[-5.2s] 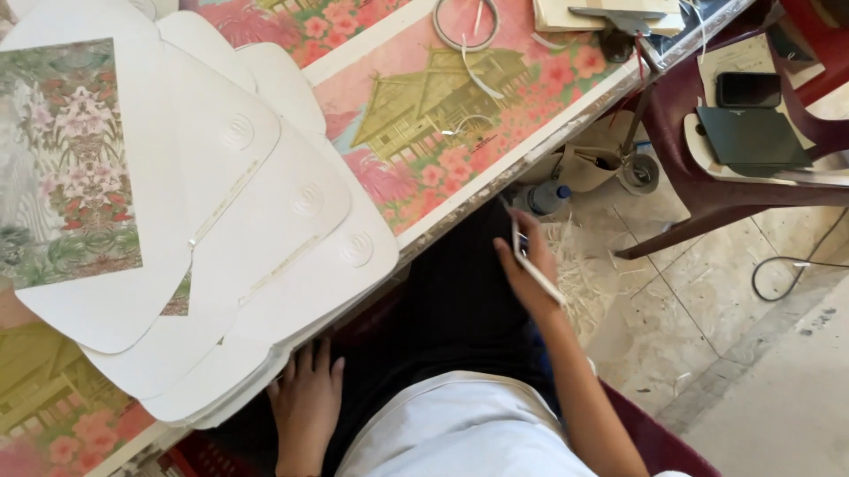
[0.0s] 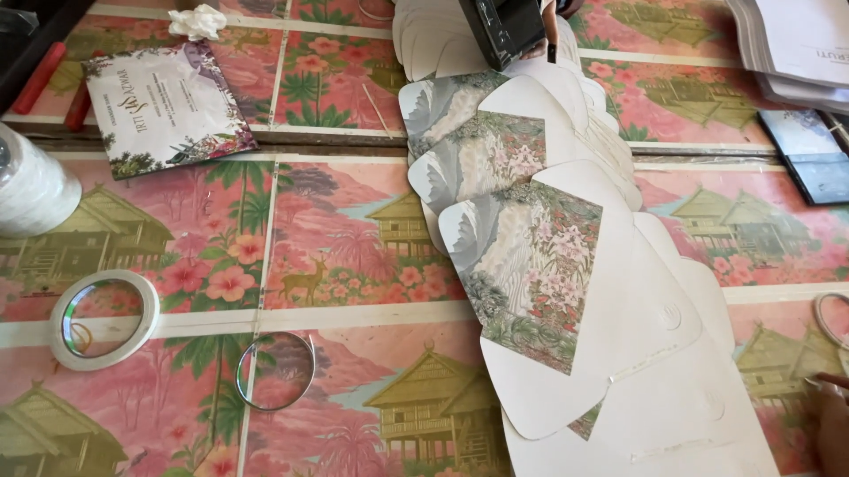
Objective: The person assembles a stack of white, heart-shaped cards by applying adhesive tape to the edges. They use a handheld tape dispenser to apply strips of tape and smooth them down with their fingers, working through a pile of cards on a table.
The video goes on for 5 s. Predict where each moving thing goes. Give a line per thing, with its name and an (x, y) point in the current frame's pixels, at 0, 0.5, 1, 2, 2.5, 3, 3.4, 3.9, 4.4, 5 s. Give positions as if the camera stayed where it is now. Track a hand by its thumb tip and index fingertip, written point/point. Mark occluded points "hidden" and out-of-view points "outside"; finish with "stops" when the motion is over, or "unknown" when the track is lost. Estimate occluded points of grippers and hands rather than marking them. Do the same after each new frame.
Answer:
small dark cutter blade: hidden hidden hidden (680, 464) (655, 463) outside outside (625, 259) (606, 253) (629, 276)
stack of white cards with floral print: (597, 331) (597, 331) (597, 331) (621, 367) (608, 367) (617, 391) (625, 370) (673, 372) stops

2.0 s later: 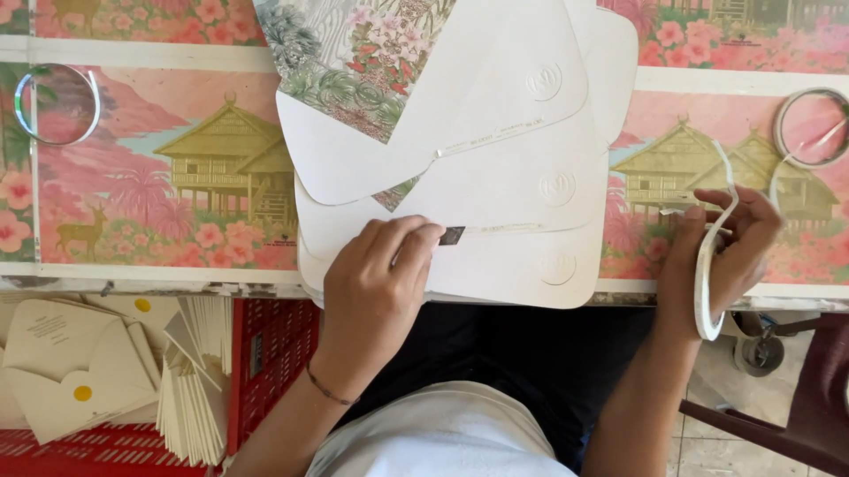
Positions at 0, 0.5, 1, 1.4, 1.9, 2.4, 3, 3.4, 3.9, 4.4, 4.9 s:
white tape roll: (706, 285) (701, 286) (699, 284) (692, 284) (694, 288) (693, 288) stops
small dark cutter blade: (452, 236) (444, 238) (421, 262) (416, 257) outside outside outside (426, 137) (399, 141) stops
stack of white cards with floral print: (444, 139) (437, 141) (421, 161) (423, 131) (443, 119) (443, 119) (443, 119) (443, 119) (433, 123) (429, 118) (419, 129)
left hand: (427, 237)/(436, 232) (435, 244)/(432, 234) (398, 255)/(419, 238) (412, 253)/(401, 242) outside outside outside (429, 156)/(415, 128) (406, 154)/(392, 130) (395, 153)/(387, 126) (427, 210)/(380, 146)
right hand: (702, 204)/(732, 196) (699, 202)/(726, 195) (691, 212)/(720, 196) (688, 211)/(718, 192) (688, 208)/(722, 193) (687, 208)/(718, 191) (688, 205)/(717, 190) (690, 204)/(717, 190) (686, 206)/(711, 190) (684, 208)/(707, 191) (679, 211)/(703, 197)

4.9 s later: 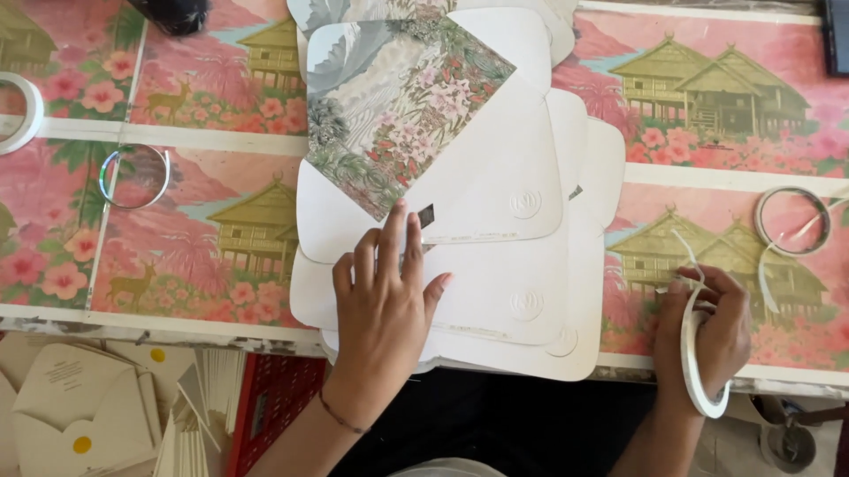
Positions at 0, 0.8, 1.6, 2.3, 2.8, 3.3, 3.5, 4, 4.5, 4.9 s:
white tape roll: (694, 364) (695, 366) (702, 361) (703, 363) (684, 434) (562, 443) (558, 439) (624, 455) (641, 465) (621, 418)
small dark cutter blade: (426, 216) (429, 214) (556, 406) (560, 417) (462, 273) (444, 264) (444, 264) (442, 264) (552, 327) (532, 314)
stack of white cards with floral print: (444, 205) (445, 204) (483, 238) (483, 238) (458, 237) (451, 242) (450, 236) (484, 236) (486, 240) (470, 238)
left hand: (447, 274)/(409, 217) (440, 260)/(421, 213) (553, 419)/(560, 446) (554, 428)/(567, 458) (445, 316)/(456, 269) (443, 329)/(440, 264) (455, 341)/(439, 266) (456, 344)/(441, 265) (508, 346)/(544, 318) (491, 343)/(528, 311)
right hand: (680, 287)/(701, 275) (681, 283)/(698, 277) (689, 286)/(709, 274) (690, 278)/(710, 277) (647, 345)/(634, 341) (492, 363)/(498, 369) (494, 355)/(499, 361) (556, 368)/(571, 371) (570, 366)/(592, 377) (560, 333)/(563, 334)

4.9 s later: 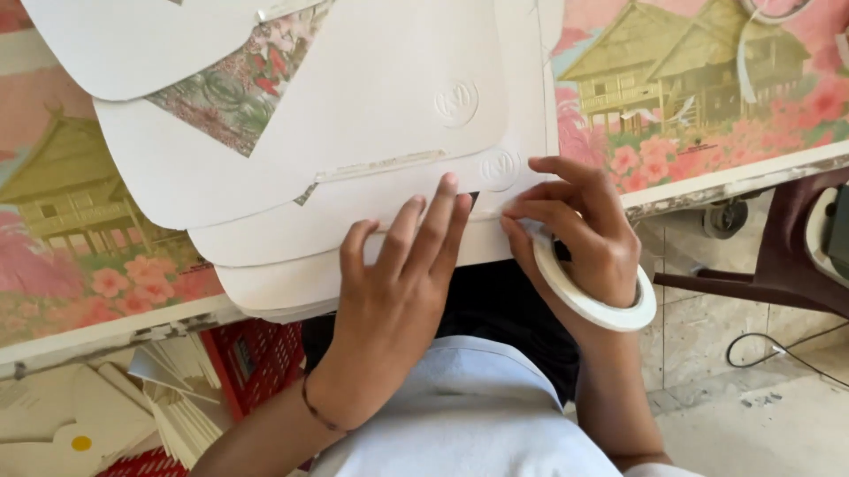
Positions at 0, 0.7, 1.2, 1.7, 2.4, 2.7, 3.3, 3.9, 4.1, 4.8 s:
white tape roll: (590, 294) (563, 316) (572, 320) (525, 344) (602, 334) (599, 318) (602, 314) (555, 309) (560, 330) (536, 338)
small dark cutter blade: (472, 200) (488, 211) (500, 218) (376, 169) (338, 161) (341, 167) (481, 166) (489, 185) (476, 196) (366, 176)
stack of white cards with floral print: (352, 133) (358, 135) (354, 148) (348, 146) (349, 135) (363, 129) (357, 120) (343, 135) (335, 141) (328, 136)
left hand: (433, 248)/(466, 199) (470, 241)/(490, 202) (462, 263)/(488, 228) (368, 252)/(371, 178) (392, 262)/(332, 164) (388, 260)/(334, 169) (416, 192)/(462, 167) (452, 230)/(465, 218) (432, 237)/(462, 199) (388, 265)/(357, 178)
right hand: (509, 215)/(513, 215) (506, 239)/(512, 236) (520, 231)/(526, 232) (448, 277)/(452, 272) (500, 264)/(518, 256) (515, 246)/(529, 249) (520, 221)/(532, 208) (496, 221)/(499, 220) (502, 244)/(511, 237) (447, 283)/(455, 254)

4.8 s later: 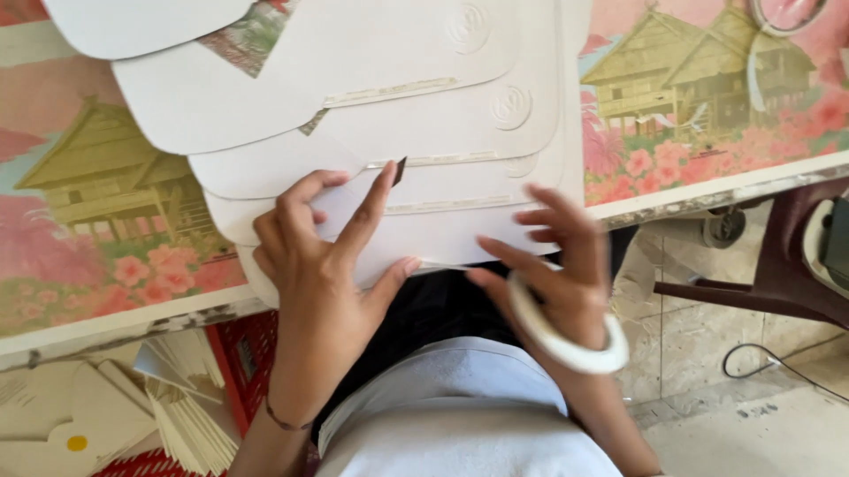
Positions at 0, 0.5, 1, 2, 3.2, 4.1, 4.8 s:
white tape roll: (564, 331) (615, 311) (622, 290) (513, 335) (610, 296) (530, 331) (627, 313)
small dark cutter blade: (399, 171) (485, 171) (488, 196) (397, 175) (487, 182) (403, 172) (396, 163)
stack of white cards with floral print: (378, 126) (380, 131) (361, 116) (375, 120) (368, 99) (373, 116) (379, 125)
left hand: (414, 259)/(393, 171) (473, 255)/(475, 165) (431, 226)/(486, 188) (407, 256)/(387, 173) (443, 213)/(485, 181) (404, 253)/(393, 171) (415, 260)/(393, 163)
right hand: (475, 277)/(484, 249) (539, 244)/(558, 251) (540, 214)/(548, 208) (428, 263)/(431, 263) (538, 215)/(544, 195) (443, 272)/(442, 271) (547, 243)/(561, 247)

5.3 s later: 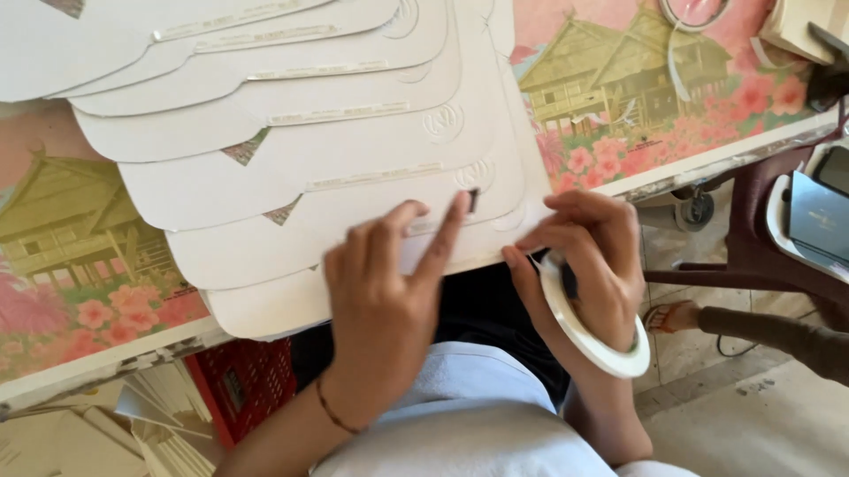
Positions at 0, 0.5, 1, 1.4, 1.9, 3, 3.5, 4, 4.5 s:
white tape roll: (590, 325) (555, 300) (522, 331) (467, 334) (567, 301) (593, 289) (544, 254) (534, 289) (451, 307)
small dark cutter blade: (472, 200) (465, 222) (394, 196) (313, 182) (333, 188) (375, 115) (443, 183) (431, 177) (321, 150)
stack of white cards with floral print: (325, 146) (325, 151) (320, 153) (313, 151) (327, 153) (311, 133) (313, 139) (306, 139) (306, 138)
left hand: (434, 247)/(461, 197) (431, 264)/(456, 232) (355, 245)/(381, 196) (370, 269)/(304, 186) (370, 269)/(325, 189) (306, 149)/(344, 125) (399, 227)/(433, 181) (373, 210)/(413, 166) (353, 235)/(308, 150)
right hand: (507, 242)/(521, 241) (485, 222)/(487, 224) (443, 275)/(445, 262) (379, 289)/(378, 276) (487, 247)/(502, 249) (506, 190)/(514, 189) (471, 181)/(469, 175) (457, 227)/(460, 209) (366, 241)/(374, 240)

